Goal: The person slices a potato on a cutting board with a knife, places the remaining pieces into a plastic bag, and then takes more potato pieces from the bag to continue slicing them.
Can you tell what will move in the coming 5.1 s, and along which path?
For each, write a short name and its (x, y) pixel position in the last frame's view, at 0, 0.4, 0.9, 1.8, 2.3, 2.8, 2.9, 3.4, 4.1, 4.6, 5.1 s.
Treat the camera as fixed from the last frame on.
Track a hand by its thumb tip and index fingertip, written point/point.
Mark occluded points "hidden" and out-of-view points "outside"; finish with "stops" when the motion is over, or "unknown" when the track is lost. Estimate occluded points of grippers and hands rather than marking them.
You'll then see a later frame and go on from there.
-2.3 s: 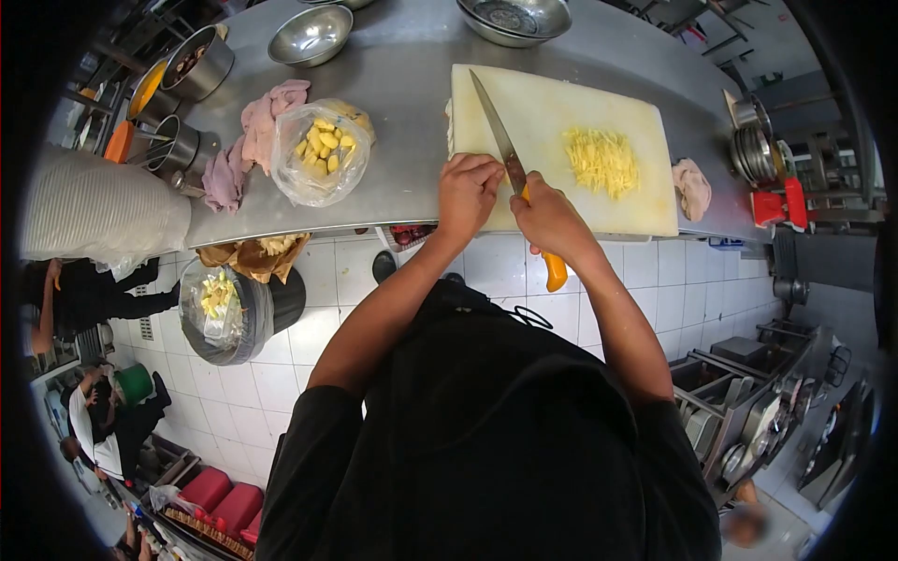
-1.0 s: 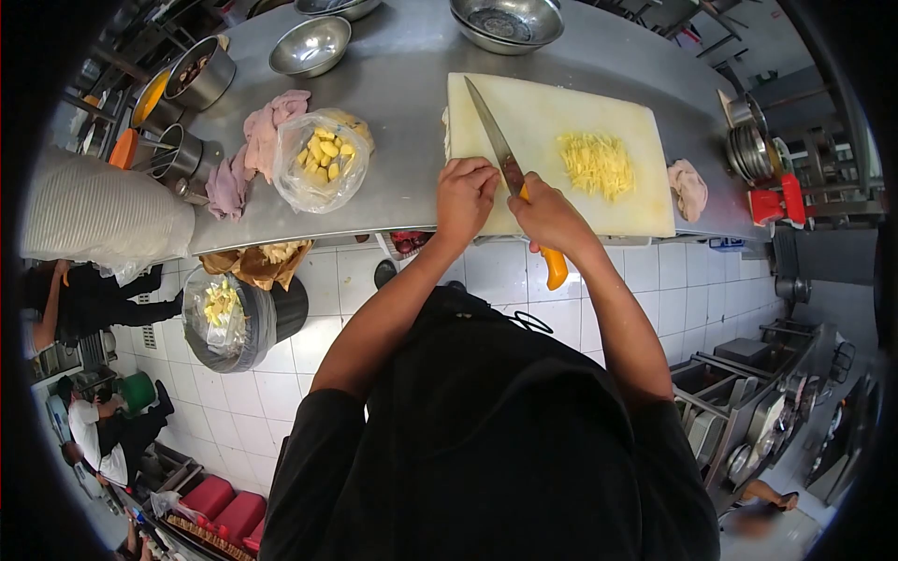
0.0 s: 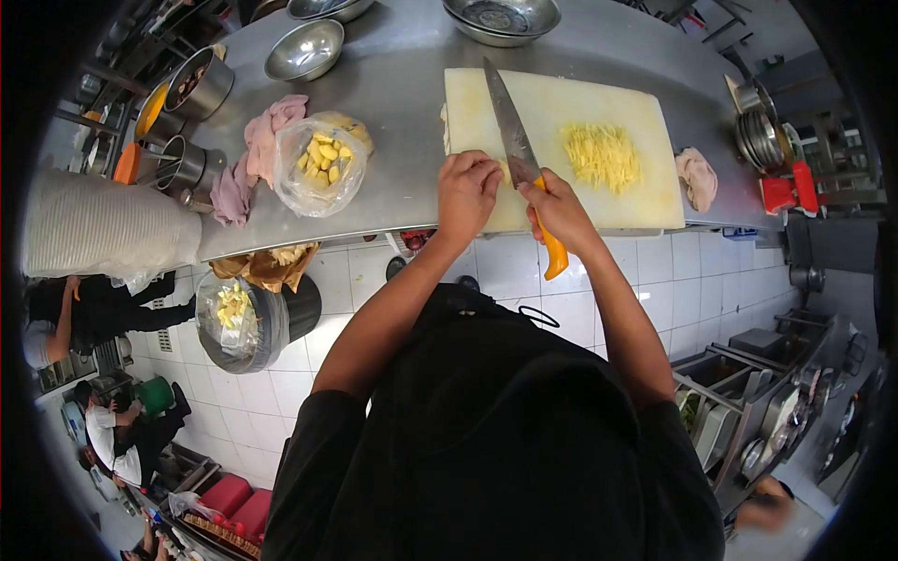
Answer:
knife with orange handle: (522, 161) (526, 160) (526, 161) (524, 169) (516, 173) (510, 169) (510, 168) (524, 165) (503, 166) (518, 187) (543, 188)
peeled yellow potato piece: (502, 171) (503, 169) (503, 169) (501, 169) (501, 172) hidden hidden hidden (521, 169) (520, 176) (519, 183)
left hand: (497, 173)/(497, 166) (497, 174)/(499, 167) (498, 173)/(498, 166) (499, 174)/(500, 167) (497, 175)/(498, 169) (495, 174)/(497, 170) (499, 174)/(499, 169) (502, 174)/(504, 170) (499, 183)/(514, 158) (508, 204)/(528, 196) (509, 188)/(522, 182)
right hand: (524, 186)/(530, 197) (527, 184)/(533, 196) (526, 184)/(528, 193) (525, 191)/(531, 201) (521, 202)/(530, 203) (514, 197)/(523, 197) (516, 199)/(523, 199) (524, 191)/(531, 201) (525, 212)/(539, 197) (533, 228)/(548, 208) (553, 229)/(567, 217)

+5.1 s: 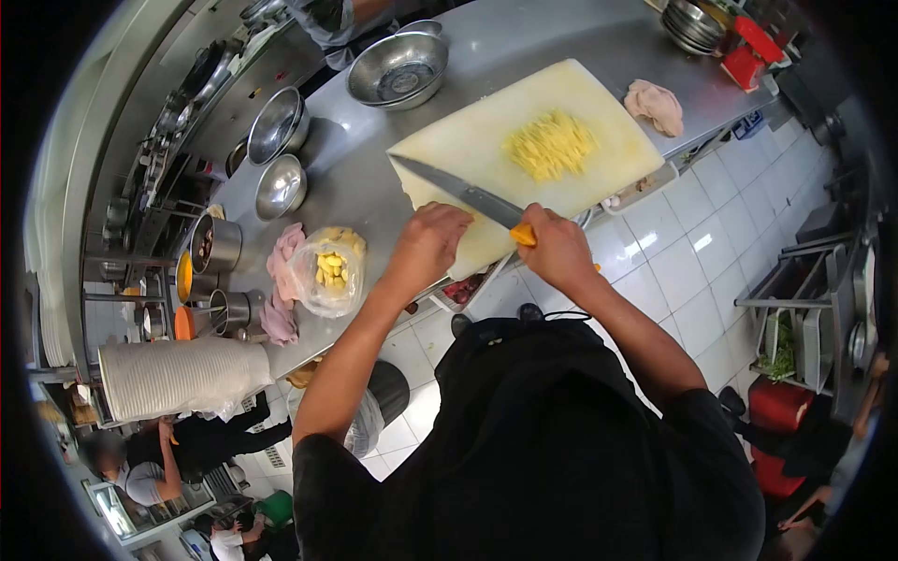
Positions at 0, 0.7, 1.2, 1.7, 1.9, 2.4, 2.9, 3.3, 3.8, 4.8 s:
knife with orange handle: (497, 210) (538, 227) (525, 242) (517, 240) (517, 237) (507, 226) (474, 193) (470, 190) (510, 200) (525, 222)
left hand: (461, 229)/(468, 219) (467, 212)/(469, 190) (482, 220)/(477, 202) (475, 216)/(479, 204) (472, 216)/(477, 206) (470, 220)/(473, 209) (469, 220)/(472, 210) (470, 220)/(472, 210) (458, 186)/(455, 175) (459, 203)/(465, 197)
right hand: (524, 240)/(531, 223) (548, 250)/(552, 229) (538, 272)/(539, 243) (530, 269)/(530, 241) (529, 264)/(530, 234) (521, 252)/(516, 211) (487, 215)/(477, 174) (485, 212)/(474, 171) (519, 226)/(516, 182) (535, 251)/(531, 202)

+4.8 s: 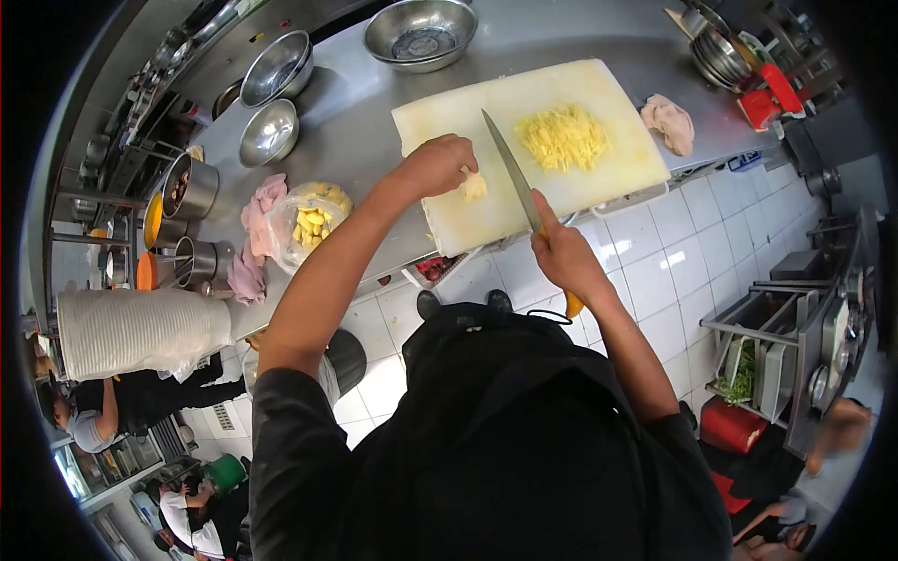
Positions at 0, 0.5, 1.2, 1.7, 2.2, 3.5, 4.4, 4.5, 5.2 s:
knife with orange handle: (530, 209) (508, 203) (495, 214) (495, 216) (491, 204) (474, 175) stops
left hand: (463, 178)/(470, 172) (469, 195)/(474, 185) (468, 197)/(472, 188) (466, 194)/(469, 185) stops
right hand: (535, 240)/(540, 190) (518, 231)/(516, 182) (498, 249)/(499, 198) (501, 240)/(503, 193) (498, 235)/(498, 187) (484, 198)/(481, 153) (476, 203)/(478, 156) stops

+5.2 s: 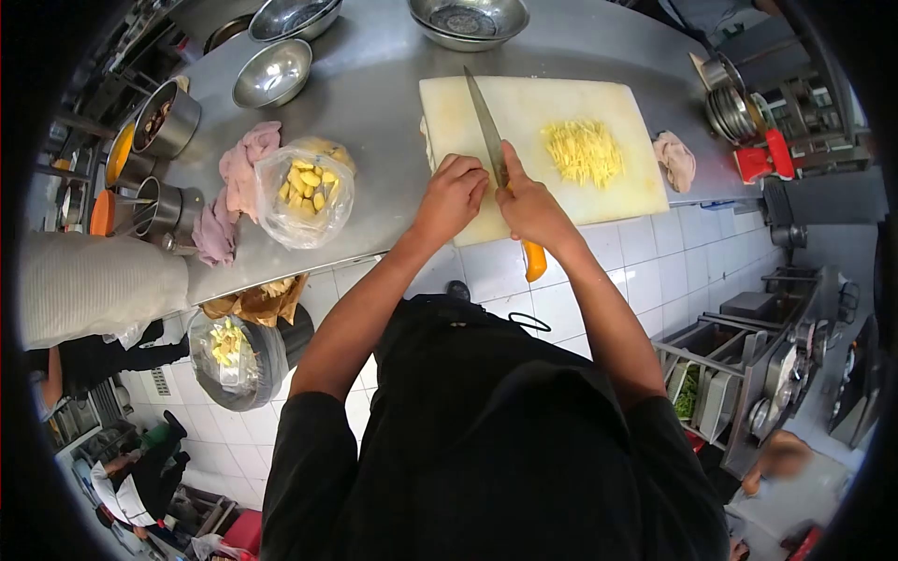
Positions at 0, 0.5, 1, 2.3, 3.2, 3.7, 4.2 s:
knife with orange handle: (500, 167) (494, 170) (493, 161) (487, 171) (491, 171) (492, 158) (483, 151)
right hand: (504, 194)/(510, 148) (497, 198)/(504, 150) (499, 190)/(506, 144) (490, 201)/(497, 151) (494, 196)/(500, 150) (497, 178)/(501, 133) (485, 176)/(493, 134)

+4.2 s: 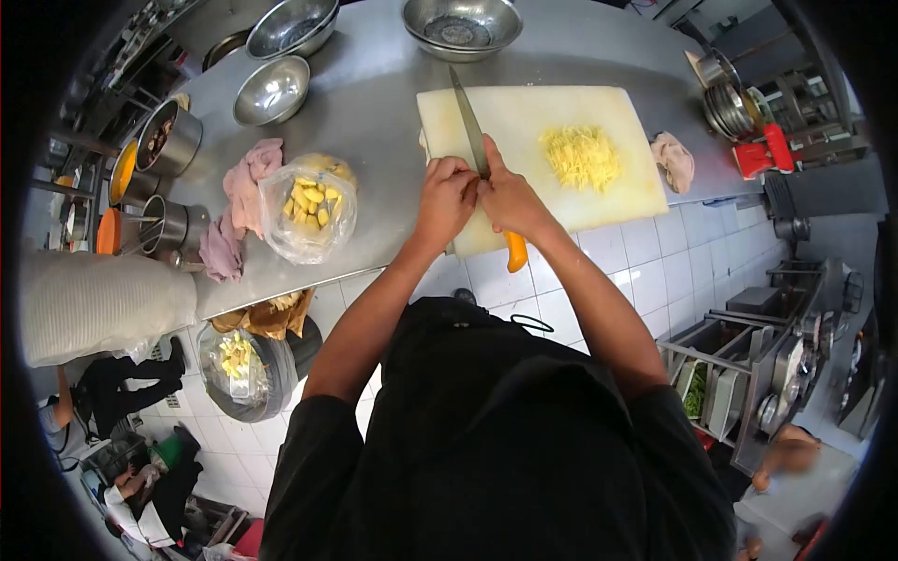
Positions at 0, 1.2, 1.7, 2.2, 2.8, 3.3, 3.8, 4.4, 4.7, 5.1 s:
knife with orange handle: (481, 163) (477, 158) (478, 202) (553, 179) (563, 187) (535, 207) (557, 201) (501, 160) stops
left hand: (474, 183)/(476, 175) (475, 191)/(475, 185) (448, 204)/(448, 191) (439, 239)/(443, 220) (560, 199)/(556, 188) (563, 160)/(560, 151) (344, 253)/(340, 243) (333, 206)/(324, 193) (332, 200)/(321, 187) (320, 243)/(309, 233)
right hand: (484, 188)/(491, 145) (480, 183)/(484, 136) (489, 232)/(484, 180) (560, 203)/(557, 157) (570, 237)/(583, 220) (545, 253)/(545, 219) (567, 240)/(565, 211) (514, 199)/(517, 173) stops

